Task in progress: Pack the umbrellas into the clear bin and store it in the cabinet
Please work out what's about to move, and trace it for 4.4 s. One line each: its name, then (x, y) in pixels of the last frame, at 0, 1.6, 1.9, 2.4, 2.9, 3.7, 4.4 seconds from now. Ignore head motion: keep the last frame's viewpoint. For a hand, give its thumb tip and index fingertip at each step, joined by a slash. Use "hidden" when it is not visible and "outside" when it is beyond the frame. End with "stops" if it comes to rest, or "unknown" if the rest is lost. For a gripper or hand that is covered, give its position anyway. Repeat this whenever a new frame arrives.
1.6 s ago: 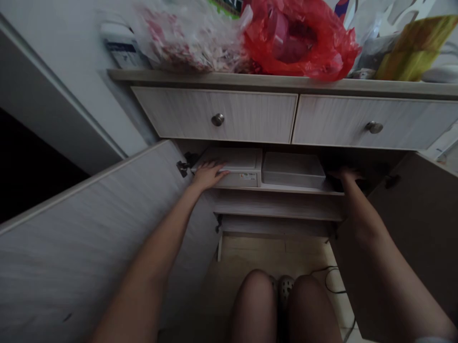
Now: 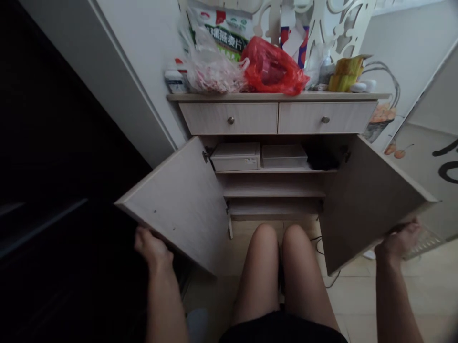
left cabinet door: (182, 208) (242, 175) (241, 174) (242, 175) stops
left hand: (144, 225)/(148, 209) (271, 164)/(271, 163) (271, 163)/(271, 162) (269, 164)/(269, 164) (252, 141)/(257, 161) unknown

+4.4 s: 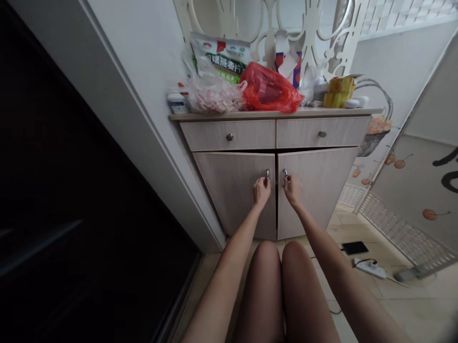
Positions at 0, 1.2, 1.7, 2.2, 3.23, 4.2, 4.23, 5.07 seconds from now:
left cabinet door: (240, 193) (201, 225) (181, 226) (166, 220) stops
right cabinet door: (313, 191) (356, 217) (377, 220) (384, 212) stops
clear plastic bin: hidden (284, 170) (284, 170) (284, 170) (282, 166) (285, 200) (286, 204) (282, 232)
left hand: (268, 181)/(269, 181) (179, 241)/(179, 238) (143, 246)/(143, 243) (208, 220)/(206, 213) (264, 174)/(265, 172) (251, 218)/(257, 219) (249, 225)/(257, 225) (250, 248)/(250, 240)
right hand: (285, 178)/(285, 179) (386, 235)/(381, 229) (425, 241)/(418, 238) unknown

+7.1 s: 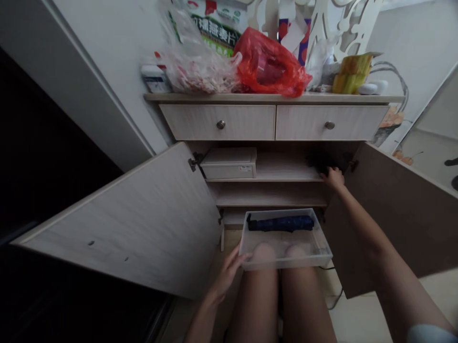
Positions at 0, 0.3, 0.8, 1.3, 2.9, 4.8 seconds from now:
blue folded umbrella: (281, 224) (280, 222) (279, 225) (295, 222) (278, 224) (283, 222)
dark plaid folded umbrella: (322, 162) (324, 167) (317, 164) (286, 235) (280, 242) (284, 237)
dark patterned folded umbrella: hidden hidden hidden (333, 167) (308, 181) (285, 248)
left hand: (247, 253)/(250, 242) (245, 251)/(250, 241) (245, 253)/(249, 240) (246, 253)/(249, 237) (242, 251)/(244, 237) (248, 171)/(252, 164)
right hand: (322, 174)/(327, 168) (323, 173)/(323, 169) (330, 178)/(332, 174) (319, 243)/(315, 235) (326, 188)/(326, 183) (317, 226)/(301, 227)

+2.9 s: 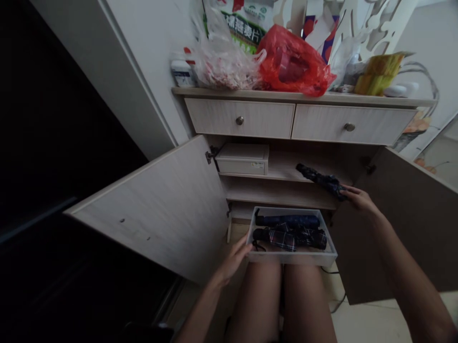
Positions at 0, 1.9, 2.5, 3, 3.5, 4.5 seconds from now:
clear plastic bin: (290, 235) (295, 236) (295, 236) (298, 233) (328, 198) (321, 208)
white bin case: (243, 159) (251, 159) (256, 160) (258, 163) (249, 184) (277, 199)
blue folded umbrella: (288, 221) (292, 220) (292, 219) (297, 217) (333, 185) hidden
dark plaid folded umbrella: (289, 238) (293, 234) (293, 234) (298, 230) (329, 195) hidden
dark patterned folded umbrella: (322, 181) (297, 244) (298, 243) (302, 240) (331, 207) hidden
left hand: (252, 243)/(254, 230) (261, 167)/(265, 160) (265, 166)/(269, 162) (236, 159)/(237, 163) (215, 184)/(222, 185) (239, 198)/(246, 199)
right hand: (339, 190)/(338, 185) (327, 227)/(310, 226) (327, 228)/(314, 224) (333, 227)/(322, 225) (364, 201)/(356, 198) (323, 196)/(314, 195)

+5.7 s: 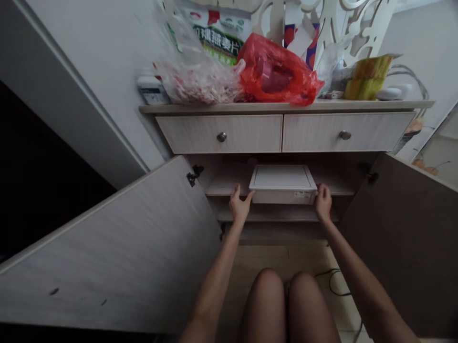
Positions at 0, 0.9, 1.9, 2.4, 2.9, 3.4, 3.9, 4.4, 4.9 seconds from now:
left cabinet door: (125, 255) (125, 255) (125, 255) (125, 255) (178, 241) (233, 209) (237, 201) (237, 198) (237, 202)
right cabinet door: (408, 243) (408, 243) (408, 243) (408, 243) (381, 231) (339, 213) (332, 203) (330, 198) (332, 203)
white bin case: (283, 184) (281, 166) stops
left hand: (255, 189)/(244, 182) (260, 171)/(260, 172) (254, 179)/(253, 178) (12, 340)/(44, 300) (125, 302)/(130, 289) (262, 215)/(262, 212) (274, 192)/(275, 190) (275, 184)/(276, 183) (274, 187)/(271, 181)
right hand: (318, 183)/(313, 182) (299, 171)/(304, 172) (315, 183)/(320, 175) unknown

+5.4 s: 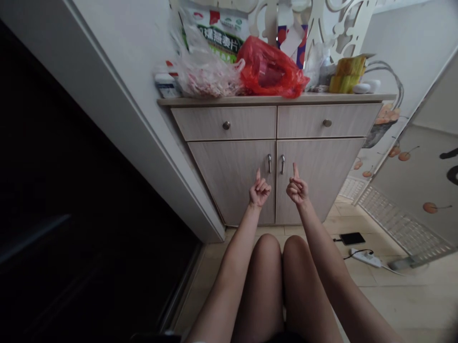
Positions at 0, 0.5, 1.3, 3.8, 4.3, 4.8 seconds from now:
left cabinet door: (238, 182) (238, 181) (228, 191) (151, 210) stops
right cabinet door: (316, 179) (313, 178) (330, 186) (350, 192) stops
white bin case: (275, 152) (275, 152) (275, 152) (230, 161) (234, 161) (236, 160)
left hand: (260, 179)/(259, 167) (268, 164)/(264, 161) (248, 200)/(248, 202) (233, 163)/(231, 159) (238, 161)/(236, 158) (241, 162)/(239, 158)
right hand: (293, 178)/(292, 162) (282, 165)/(287, 162) (318, 203)/(318, 203) unknown

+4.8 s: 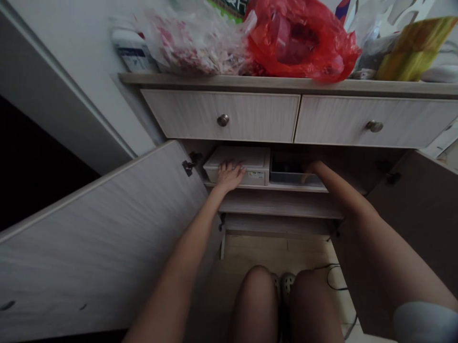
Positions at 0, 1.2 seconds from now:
right hand: (294, 177)/(292, 164) (331, 166)/(347, 163)

